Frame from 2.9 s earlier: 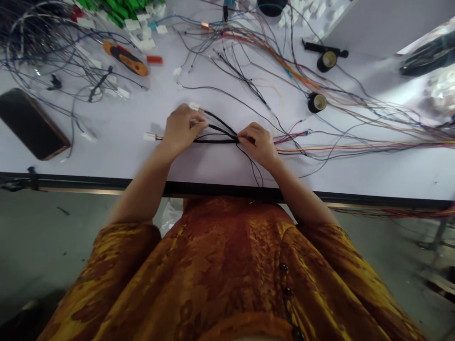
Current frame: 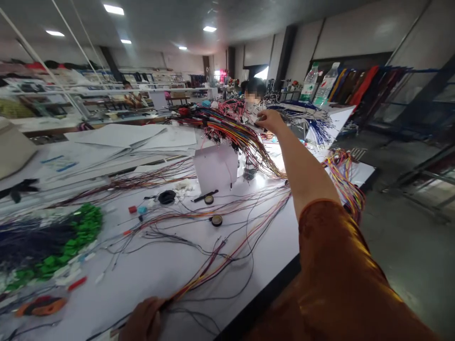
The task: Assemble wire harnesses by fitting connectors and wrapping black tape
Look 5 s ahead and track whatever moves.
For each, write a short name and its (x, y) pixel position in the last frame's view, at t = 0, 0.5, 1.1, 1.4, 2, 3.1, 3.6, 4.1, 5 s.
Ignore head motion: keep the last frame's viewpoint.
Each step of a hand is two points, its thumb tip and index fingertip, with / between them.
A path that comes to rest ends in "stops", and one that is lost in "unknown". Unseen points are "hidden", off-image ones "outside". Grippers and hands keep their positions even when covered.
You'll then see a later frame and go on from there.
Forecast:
multicolored wire harness with black taped branches: (167, 303) (169, 301) (182, 296) (158, 315) (158, 315) (147, 316) (142, 322) (142, 322) (149, 313)
thin red wire with white connector: hidden (277, 109) (200, 289) outside outside (166, 302) (169, 305) (171, 306) (179, 294)
left hand: (157, 316)/(168, 302) (156, 311)/(165, 302) (169, 324)/(180, 301) (126, 313)/(143, 317) outside (85, 337)/(91, 329) outside outside (105, 328)/(108, 335)
right hand: (256, 125)/(256, 118) (273, 101)/(269, 108) (199, 293)/(201, 283) outside (229, 338)/outside (115, 319)/(122, 321) (116, 329)/(123, 334) (115, 336)/outside (118, 327)/(121, 334)

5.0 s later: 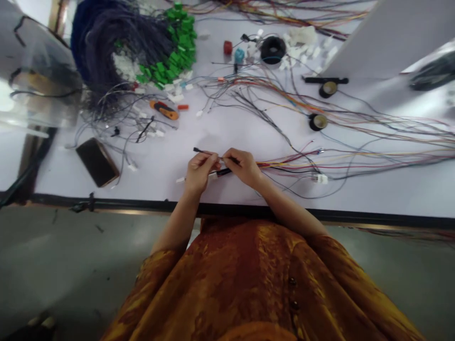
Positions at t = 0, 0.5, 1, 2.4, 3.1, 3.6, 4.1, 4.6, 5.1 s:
multicolored wire harness with black taped branches: (245, 166) (254, 162) (251, 161) (254, 156) (253, 156) (254, 152) (258, 154) (252, 156) (257, 157)
black tape roll: (318, 122) (321, 122) (234, 139) (251, 145) (258, 143) (253, 139) (257, 144) (258, 152) (259, 159)
thin red wire with white connector: (277, 170) (277, 167) (286, 170) (292, 170) (293, 170) (298, 169) (302, 167) (302, 170) (299, 170)
left hand: (218, 154)/(216, 159) (218, 148)/(215, 154) (222, 141)/(216, 149) (222, 140)/(219, 142) (243, 131)/(239, 138) (247, 143)/(244, 147) (258, 162)/(255, 164) (245, 147)/(242, 146) (258, 150)/(258, 154)
right hand: (226, 160)/(226, 165) (328, 122)/(335, 120) (233, 130)/(236, 130) (257, 140)/(256, 136) (260, 149)/(259, 137) (257, 136)/(252, 134) (251, 140)/(251, 141) (262, 147)/(259, 144) (261, 155)/(257, 152)

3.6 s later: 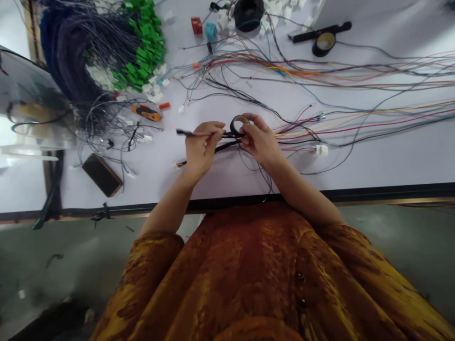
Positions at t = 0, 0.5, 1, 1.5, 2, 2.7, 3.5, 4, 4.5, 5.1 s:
multicolored wire harness with black taped branches: (240, 140) (243, 142) (241, 144) (245, 145) (241, 140) (244, 140) (239, 142) (244, 145) (239, 152) (244, 149)
black tape roll: (239, 126) (242, 131) (245, 139) (248, 147) (252, 130) (242, 147) (250, 136) (252, 144) (252, 134) (253, 122)
thin red wire with white connector: (288, 151) (289, 148) (296, 151) (291, 151) (296, 150) (279, 156) (303, 157) (305, 159) (295, 164) (283, 155)
left hand: (226, 132)/(226, 136) (239, 151)/(238, 154) (229, 136)/(228, 136) (243, 137)/(244, 141) (232, 128)/(229, 128) (248, 128)/(241, 130) (232, 135)/(232, 136) (241, 145)/(242, 146) (239, 148)/(241, 149) (242, 148)/(238, 153)
right hand: (240, 122)/(236, 120) (232, 128)/(234, 129) (248, 133)/(245, 130) (246, 142)/(244, 139) (253, 127)/(254, 123) (236, 154)/(238, 139) (246, 147)/(248, 142) (250, 148)/(246, 142) (248, 137)/(245, 130) (307, 158)/(303, 155)

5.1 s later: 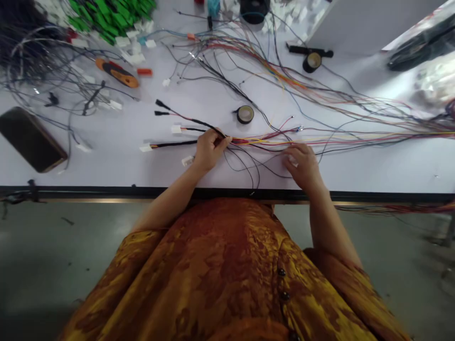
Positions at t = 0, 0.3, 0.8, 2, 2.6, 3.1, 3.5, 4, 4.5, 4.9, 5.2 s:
thin red wire with white connector: (267, 152) (269, 149) (224, 101) (215, 111) (219, 109) (246, 104) (246, 99) (243, 105) stops
left hand: (230, 139)/(224, 143) (230, 137)/(223, 145) (224, 134)/(221, 147) (215, 140)/(213, 142) (220, 144)/(222, 138) (215, 136)/(219, 141) (212, 128)/(216, 137) (180, 123)/(181, 118) (215, 135)/(217, 133) (217, 134)/(224, 134) (216, 136)/(224, 137)
right hand: (285, 159)/(282, 156) (297, 155)/(299, 156) (209, 21)/(207, 44) (234, 134)/(224, 137) (233, 139)/(231, 140) (253, 99)/(259, 110) (251, 101)/(240, 102) (235, 140)/(229, 141) (238, 144)/(234, 140) (230, 152)/(235, 146) (229, 137)/(232, 143)

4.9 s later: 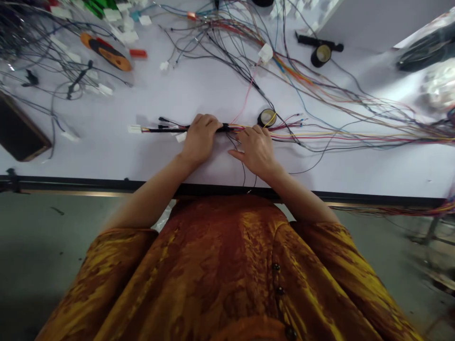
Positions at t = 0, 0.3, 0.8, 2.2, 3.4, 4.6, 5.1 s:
multicolored wire harness with black taped branches: (229, 128) (226, 130) (226, 132) (231, 144) (242, 142) (232, 141) (228, 141)
thin red wire with white connector: (247, 95) (248, 96) (250, 96) (251, 112) (251, 106) (240, 103) (229, 104)
left hand: (217, 129)/(224, 128) (215, 131)/(224, 132) (222, 130)/(220, 133) (226, 146)/(229, 143) (239, 145)/(242, 143) (226, 144)/(225, 142) (222, 142)/(223, 142)
right hand: (229, 148)/(235, 142) (229, 132)/(232, 138) (213, 132)/(219, 138) (257, 152)/(254, 152) (239, 132)/(229, 137) (234, 132)/(234, 126) (238, 133)/(232, 136)

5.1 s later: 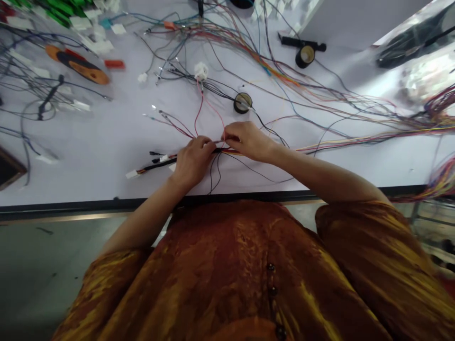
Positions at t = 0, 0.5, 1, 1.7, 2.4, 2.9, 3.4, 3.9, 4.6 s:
thin red wire with white connector: (218, 112) (221, 115) (223, 117) (223, 119) (217, 105) (223, 115) (225, 114) stops
left hand: (214, 150)/(215, 150) (218, 153)/(217, 150) (217, 153)/(215, 151) (163, 118)/(132, 96) (198, 158)/(202, 150) (207, 154)/(212, 149) (211, 146)/(213, 147) stops
right hand: (229, 141)/(224, 144) (228, 153)/(226, 149) (225, 155)/(226, 150) (226, 152)/(225, 157) (220, 130)/(220, 128) (220, 161)/(214, 157) (232, 143)/(229, 147) (200, 173)/(198, 175) (225, 151)/(223, 144)

